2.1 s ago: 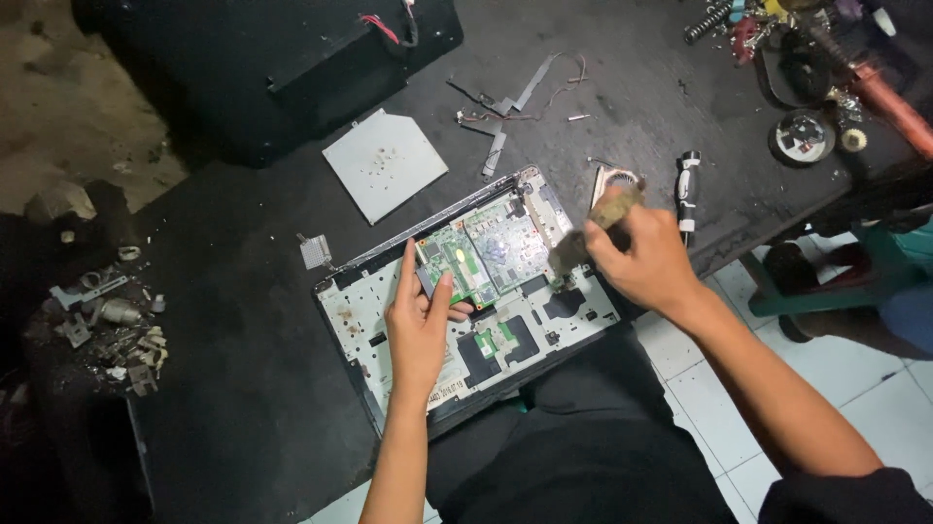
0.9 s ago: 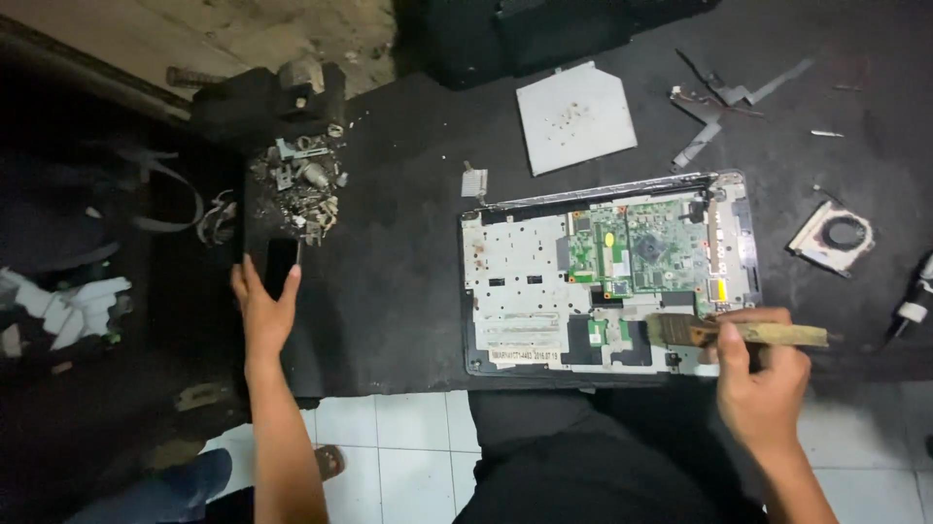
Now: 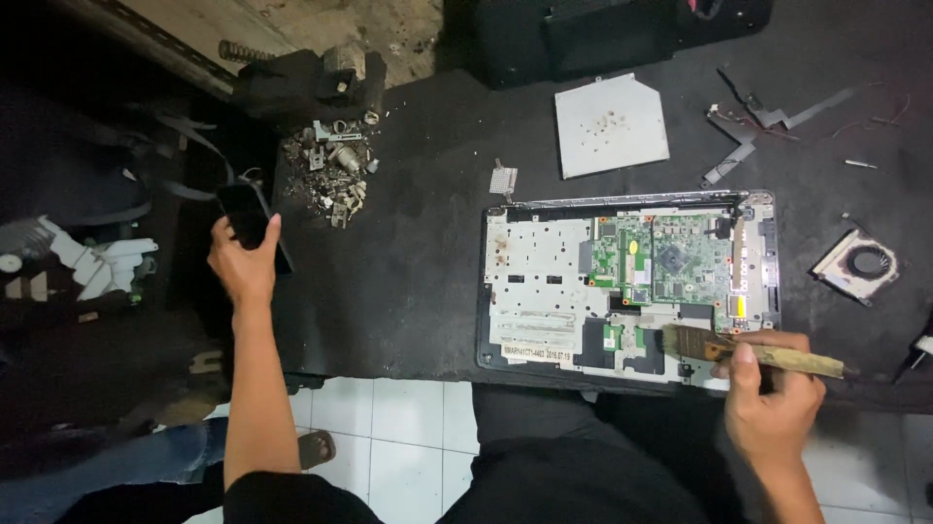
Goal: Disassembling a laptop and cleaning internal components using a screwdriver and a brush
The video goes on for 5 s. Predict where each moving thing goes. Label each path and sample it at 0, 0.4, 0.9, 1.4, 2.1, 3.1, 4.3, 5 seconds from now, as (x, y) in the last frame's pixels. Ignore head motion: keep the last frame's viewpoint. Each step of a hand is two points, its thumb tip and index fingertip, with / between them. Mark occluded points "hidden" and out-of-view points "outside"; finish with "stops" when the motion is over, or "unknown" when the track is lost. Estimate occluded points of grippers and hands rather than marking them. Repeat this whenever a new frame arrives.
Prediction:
wooden-handled paintbrush: (744, 351) (745, 351) (746, 350) (741, 349) (740, 350) (738, 349) (848, 249) (790, 287)
black smartphone: (248, 221) (250, 207) (253, 202) (258, 207) (279, 229) (297, 234) (303, 245) (303, 245)
left hand: (276, 220)/(232, 219) (281, 210)/(228, 202) (281, 205)/(229, 201) (284, 211)/(247, 207) (300, 228)/(267, 233) (318, 234)/(284, 237) (619, 290)/(629, 235) (662, 301)/(661, 239)
right hand: (746, 343)/(744, 345) (747, 343)/(745, 346) (748, 343)/(747, 345) (739, 345)/(736, 340) (739, 347)/(728, 351) (738, 347)/(726, 354) (828, 242)/(822, 235) (768, 278)/(777, 285)

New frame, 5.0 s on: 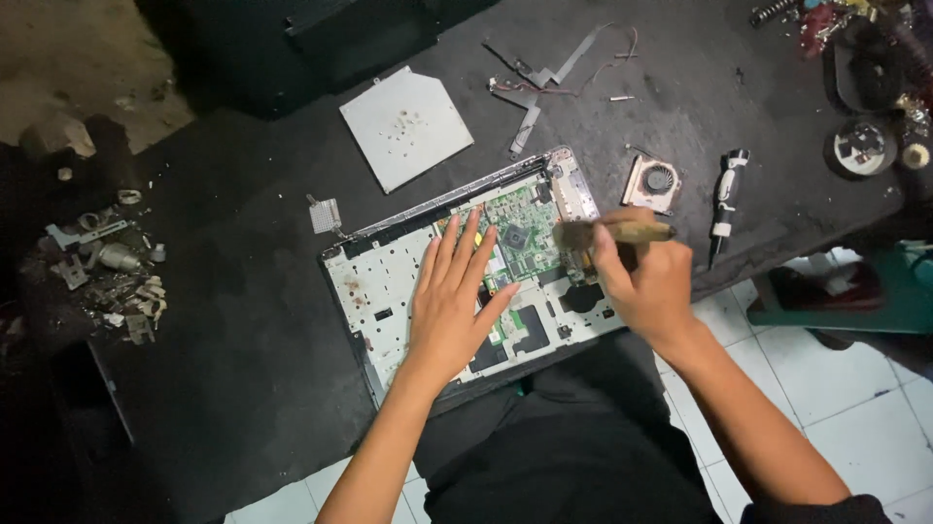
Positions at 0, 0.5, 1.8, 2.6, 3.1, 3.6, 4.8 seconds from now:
wooden-handled paintbrush: (612, 231) (610, 227) (467, 222) (624, 183) (653, 244) (613, 321) (637, 308)
green laptop motherboard: (509, 239) (509, 239) (480, 253) (506, 244) stops
left hand: (520, 286)/(496, 229) (518, 289)/(496, 231) (508, 297)/(418, 217) (512, 297)/(460, 220) (513, 296)/(471, 227) (517, 296)/(477, 228) (519, 294)/(482, 230)
right hand: (593, 231)/(602, 233) (592, 227)/(601, 231) (458, 230)/(470, 228) (610, 180)/(623, 195) (641, 239)/(638, 243) (596, 320)/(593, 316) (628, 303)/(632, 306)

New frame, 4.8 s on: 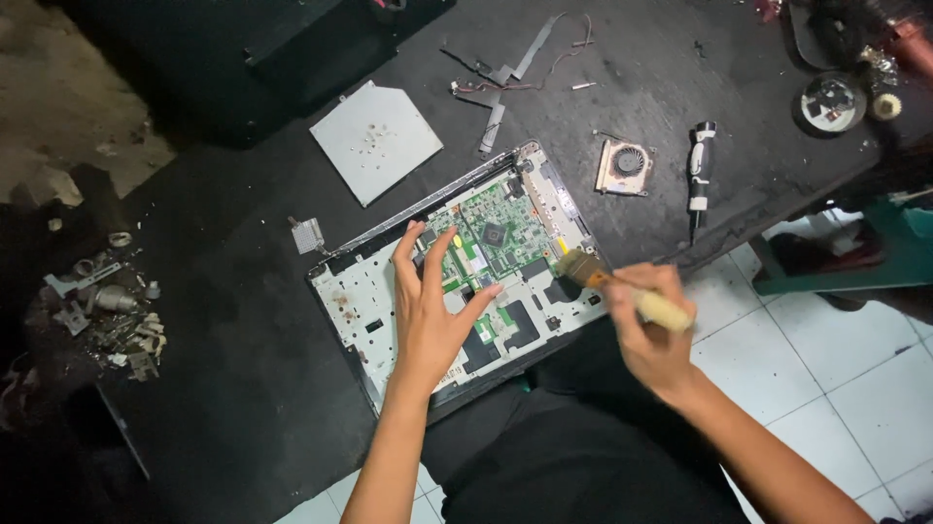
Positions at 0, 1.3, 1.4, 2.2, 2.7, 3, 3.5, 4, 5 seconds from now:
wooden-handled paintbrush: (620, 290) (534, 273) (525, 300) (491, 293) (497, 291) (515, 278) (578, 225) (573, 228) (635, 229)
left hand: (499, 289)/(455, 230) (424, 274)/(425, 230) (427, 272)/(427, 230) (435, 266)/(431, 229) (437, 266)/(432, 229) (442, 267)/(436, 230) (485, 280)/(462, 238) (500, 292)/(468, 234) (491, 298)/(470, 242)
right hand: (609, 286)/(615, 288) (521, 275)/(536, 270) (507, 299)/(519, 294) (478, 296)/(479, 294) (482, 298)/(484, 292) (505, 278)/(504, 275) (570, 233)/(558, 215) (572, 242)/(555, 222) (629, 243)/(617, 217)

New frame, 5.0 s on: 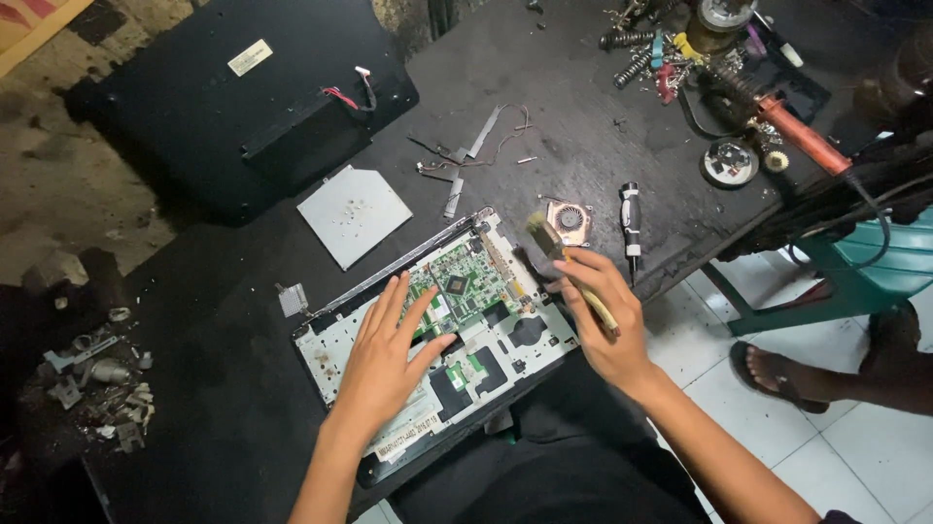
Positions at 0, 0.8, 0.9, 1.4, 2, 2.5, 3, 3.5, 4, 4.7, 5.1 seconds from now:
wooden-handled paintbrush: (571, 272) (545, 284) (535, 279) (514, 275) (502, 281) (487, 293) (489, 286) (509, 278) (510, 283) (523, 280) (529, 274)
green laptop motherboard: (453, 288) (435, 253) stops
left hand: (454, 341)/(435, 293) (390, 255)/(405, 242) (389, 254)/(406, 242) (399, 257)/(408, 249) (398, 256)/(406, 252) (398, 257)/(403, 254) (400, 261)/(405, 257) (399, 262)/(405, 257) (399, 265)/(405, 259) (400, 268)/(408, 263) (400, 263)/(404, 251)
right hand: (568, 285)/(555, 263) (542, 294)/(534, 278) (531, 295)/(523, 278) (510, 287)/(495, 270) (499, 297)/(483, 277) (483, 306)/(466, 292) (488, 299)/(475, 284) (506, 299)/(493, 279) (508, 292)/(495, 278) (521, 293)/(503, 279) (532, 290)/(511, 275)

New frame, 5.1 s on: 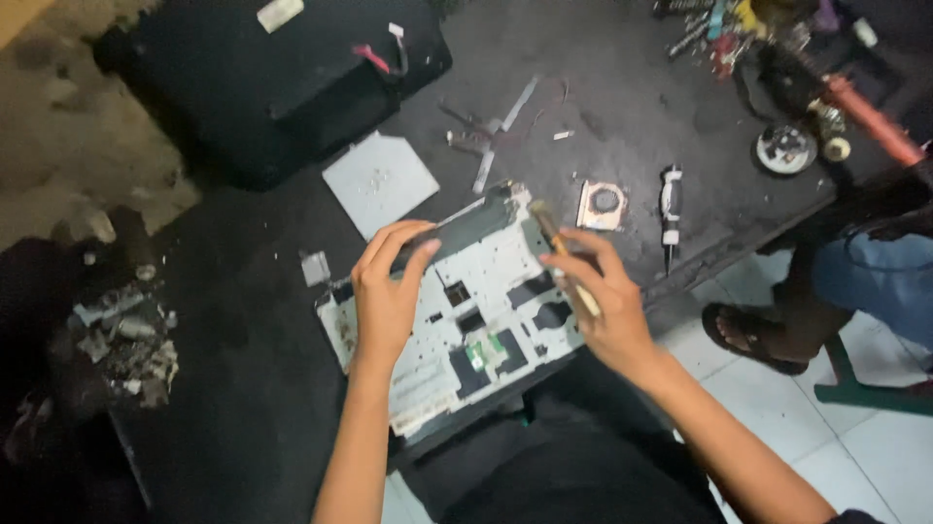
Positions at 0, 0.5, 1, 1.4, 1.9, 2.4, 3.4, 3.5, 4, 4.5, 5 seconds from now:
wooden-handled paintbrush: (563, 256) (563, 258) (494, 264) (470, 271) (563, 394) (493, 297) (491, 298) (491, 297) (490, 303) (426, 286) (548, 222)
left hand: (430, 238)/(434, 225) (420, 256)/(408, 242) (410, 256)/(403, 243) (410, 256)/(403, 241) (415, 253)/(408, 242) (413, 253)/(404, 240) (413, 256)/(403, 242) (414, 257)/(404, 242) (417, 254)/(406, 241) (409, 259)/(409, 237) (416, 257)/(410, 244)
right hand: (564, 273)/(543, 256) (557, 272)/(544, 255) (489, 281)/(473, 270) (465, 289)/(448, 275) (580, 447)/(531, 365) (494, 312)/(472, 299) (493, 313)/(471, 299) (493, 313)/(471, 300) (488, 315)/(467, 298) (421, 298)/(407, 276) (548, 226)/(537, 207)

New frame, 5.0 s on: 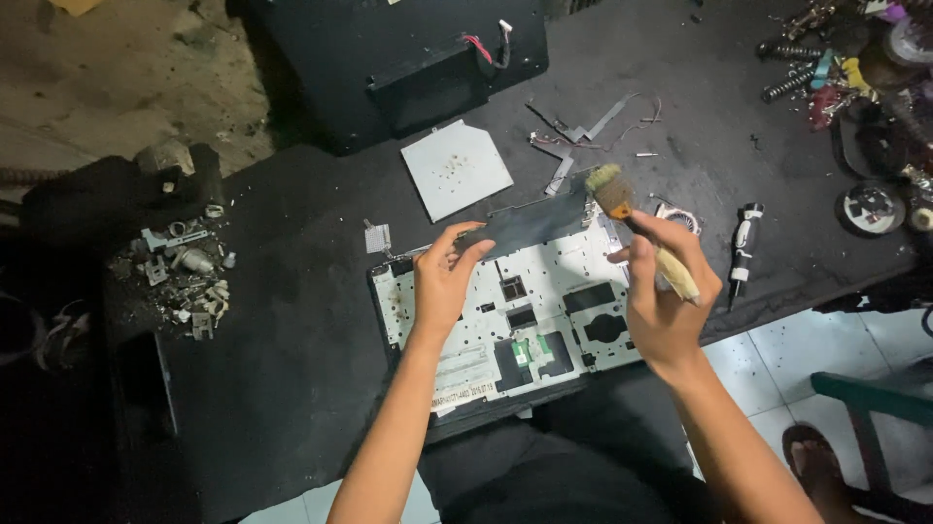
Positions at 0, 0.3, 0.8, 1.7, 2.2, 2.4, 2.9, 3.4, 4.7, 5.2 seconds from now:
wooden-handled paintbrush: (641, 233) (669, 287) (642, 289) (634, 290) (635, 289) (635, 289) (634, 289) (641, 289) (535, 274) (495, 282)
black smartphone: (146, 387) (146, 387) (146, 387) (126, 378) (78, 354) (82, 349) (80, 346) (179, 392) (198, 379) (198, 379)
green laptop motherboard: (531, 223) (536, 244) (542, 271) (542, 271) (542, 271) (542, 271) (542, 271) (542, 271) (528, 266) (528, 262)
left hand: (485, 245)/(480, 231) (495, 263)/(502, 252) (473, 335)/(506, 307) (160, 377)/(110, 389) (124, 356)/(53, 374) (125, 350)/(52, 370) (123, 348)/(59, 366) (201, 390)/(154, 405) (514, 313)/(475, 258) (511, 320)/(469, 265)
right hand: (641, 236)/(632, 216) (676, 315)/(667, 283) (650, 300)/(639, 281) (634, 300)/(630, 277) (637, 300)/(632, 277) (635, 299)/(631, 277) (636, 300)/(632, 279) (643, 304)/(636, 281) (530, 288)/(530, 289) (507, 284)/(508, 289)

